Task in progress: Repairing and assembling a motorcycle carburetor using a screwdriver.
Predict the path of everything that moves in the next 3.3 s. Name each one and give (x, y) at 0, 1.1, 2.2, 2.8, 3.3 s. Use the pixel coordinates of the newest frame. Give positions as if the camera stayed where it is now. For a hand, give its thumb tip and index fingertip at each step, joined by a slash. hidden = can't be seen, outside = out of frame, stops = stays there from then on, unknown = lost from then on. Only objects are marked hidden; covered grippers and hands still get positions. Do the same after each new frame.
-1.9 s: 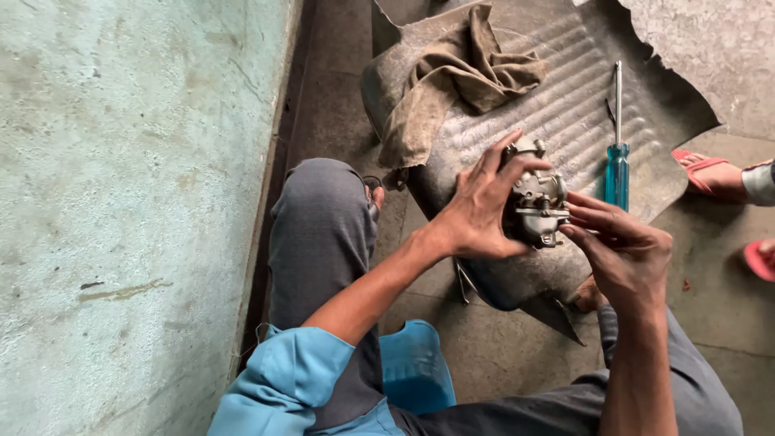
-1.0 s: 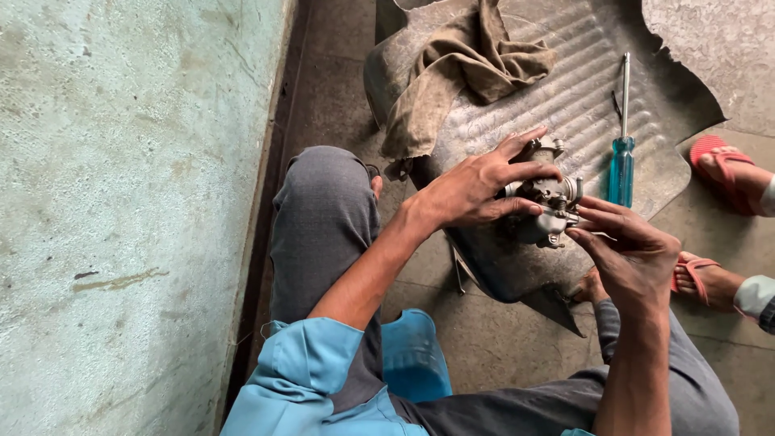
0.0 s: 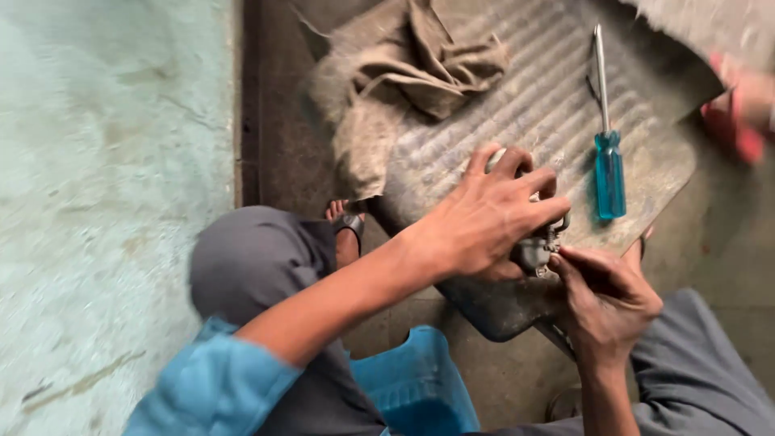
left hand: (512, 272)/(559, 210) (551, 283)/(568, 229) (538, 290)/(570, 224) stops
right hand: (559, 258)/(569, 247) (576, 266)/(586, 264) (573, 271)/(583, 264) stops

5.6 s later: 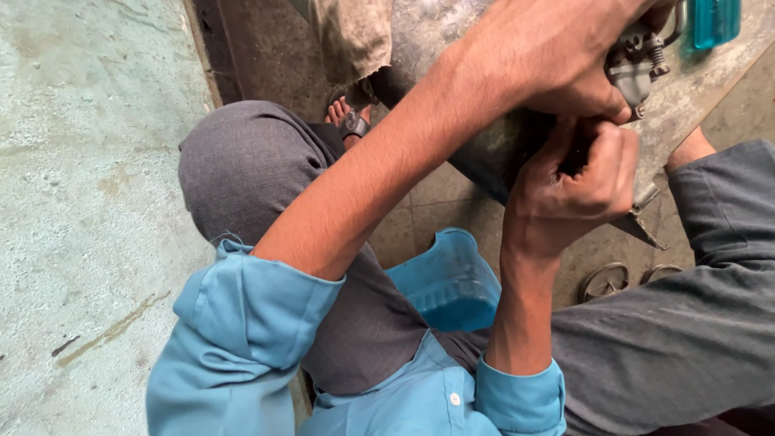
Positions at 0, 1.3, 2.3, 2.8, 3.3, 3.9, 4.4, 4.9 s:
grey metal carburetor: (630, 48) (625, 40) (649, 52) (656, 49) (644, 46) (640, 50) stops
screwdriver with teal handle: (714, 15) (673, 269) (701, 249) (694, 244) stops
left hand: (617, 103)/(644, 12) (554, 101)/(713, 33) (641, 139)/(719, 34) (655, 115)/(717, 37) (641, 109)/(702, 34) (644, 108)/(697, 37) (637, 112)/(692, 37) (643, 117)/(695, 42)
right hand: (573, 110)/(579, 139) (678, 334)/(689, 305) (711, 313)/(699, 288) (697, 307)/(691, 281) (700, 307)/(688, 280) (699, 305)/(686, 279) (701, 306)/(685, 281) (683, 312)/(716, 291)

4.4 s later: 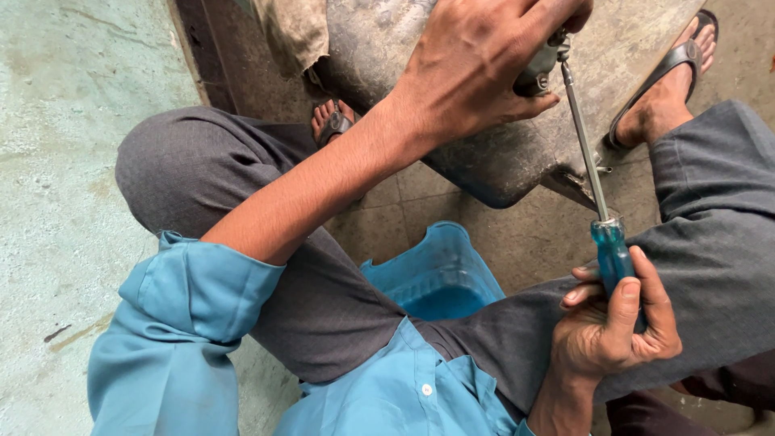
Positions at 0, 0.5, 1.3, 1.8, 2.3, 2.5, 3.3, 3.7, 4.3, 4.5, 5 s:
grey metal carburetor: (533, 31) (533, 29) (527, 18) (525, 31) (524, 40) (522, 37) (523, 34) (519, 40) (519, 37) stops
screwdriver with teal handle: (603, 212) (600, 212) (599, 206) (595, 199) stops
left hand: (551, 89)/(572, 8) (555, 93)/(571, 13) (565, 107)/(582, 28) (564, 115)/(582, 31) (558, 118)/(571, 37) (555, 115)/(566, 32) stops
right hand: (633, 279)/(620, 255) (612, 285)/(647, 263) (612, 273)/(647, 259) (630, 267)/(612, 261) (613, 270)/(637, 269) (622, 265)/(621, 267) (633, 281)/(620, 270) (626, 270)/(627, 268) (631, 274)/(638, 271) (636, 269)/(624, 266) (617, 276)/(634, 268)

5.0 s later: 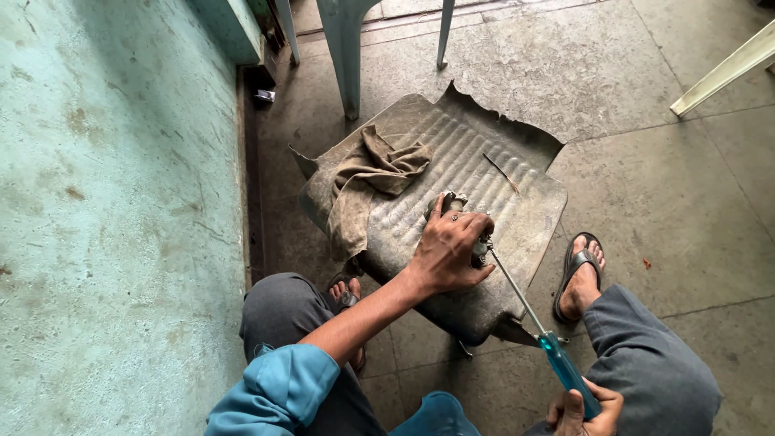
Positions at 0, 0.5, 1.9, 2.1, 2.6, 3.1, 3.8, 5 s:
screwdriver with teal handle: (541, 331) (542, 331) (542, 330) (543, 329) (542, 326) (545, 327) (548, 315) (541, 305)
left hand: (491, 267)/(487, 225) (492, 267)/(488, 224) (492, 265)/(489, 223) (492, 263)/(488, 223) (493, 263)/(488, 221) (491, 263)/(487, 218) (491, 257)/(488, 204) (486, 248)/(485, 205)
right hand: (572, 392)/(586, 389) (568, 389)/(590, 385) (576, 387)/(599, 390) (577, 383)/(589, 386) (573, 385)/(595, 384) (586, 394)/(594, 382) (583, 376)/(596, 375) (551, 334)/(556, 312)

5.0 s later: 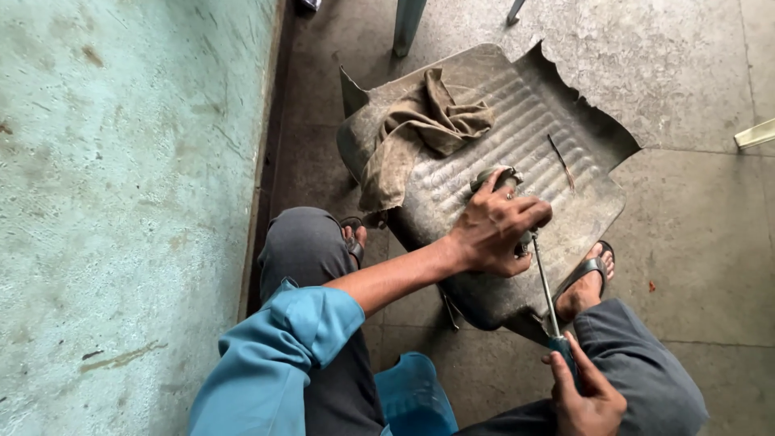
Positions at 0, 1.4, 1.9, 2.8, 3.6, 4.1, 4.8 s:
grey metal carburetor: (509, 211) (517, 214) (518, 218) (515, 219) (536, 229) (537, 236) (526, 248)
screwdriver with teal handle: (555, 327) (534, 363) (514, 340) (509, 329) (538, 346) (510, 352) (482, 345)
left hand: (526, 254)/(544, 211) (486, 246)/(555, 207) (490, 245)/(548, 208) (488, 243)/(546, 209) (510, 265)/(570, 224) (515, 274)/(571, 237) (503, 284)/(557, 248)
right hand: (555, 358)/(568, 338) (535, 392)/(552, 383) (514, 372)/(530, 360) (506, 358)/(523, 348) (543, 386)/(559, 376) (510, 391)/(534, 385) (496, 373)/(494, 365)

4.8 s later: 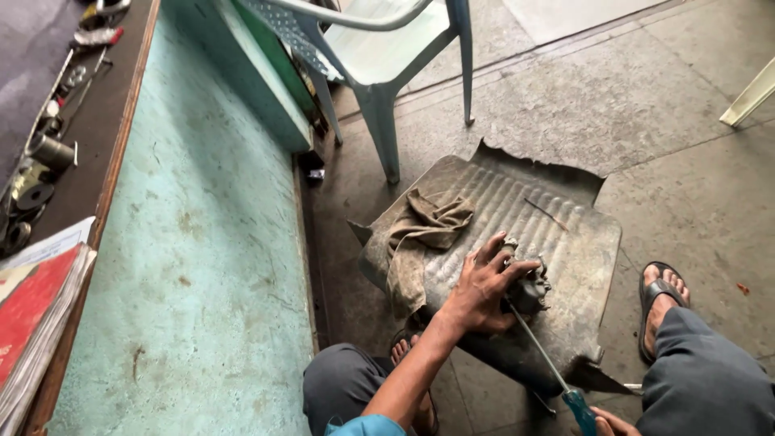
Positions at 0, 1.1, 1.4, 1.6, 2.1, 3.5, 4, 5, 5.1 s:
screwdriver with teal handle: (566, 386) (547, 389) (549, 387) (554, 386) (552, 383) (547, 380) (548, 377) (550, 372) (550, 371)
left hand: (517, 316)/(538, 264) (513, 316)/(531, 263) (513, 316)/(528, 262) (514, 314)/(529, 259) (513, 312)/(528, 259) (509, 307)/(525, 255) stops
right hand: (596, 413)/(590, 403) (592, 416)/(559, 405) outside/(583, 411) (573, 435)/(586, 403) outside/(597, 405) outside outside/(599, 425) (569, 422)/(581, 392) (574, 422)/(576, 398)

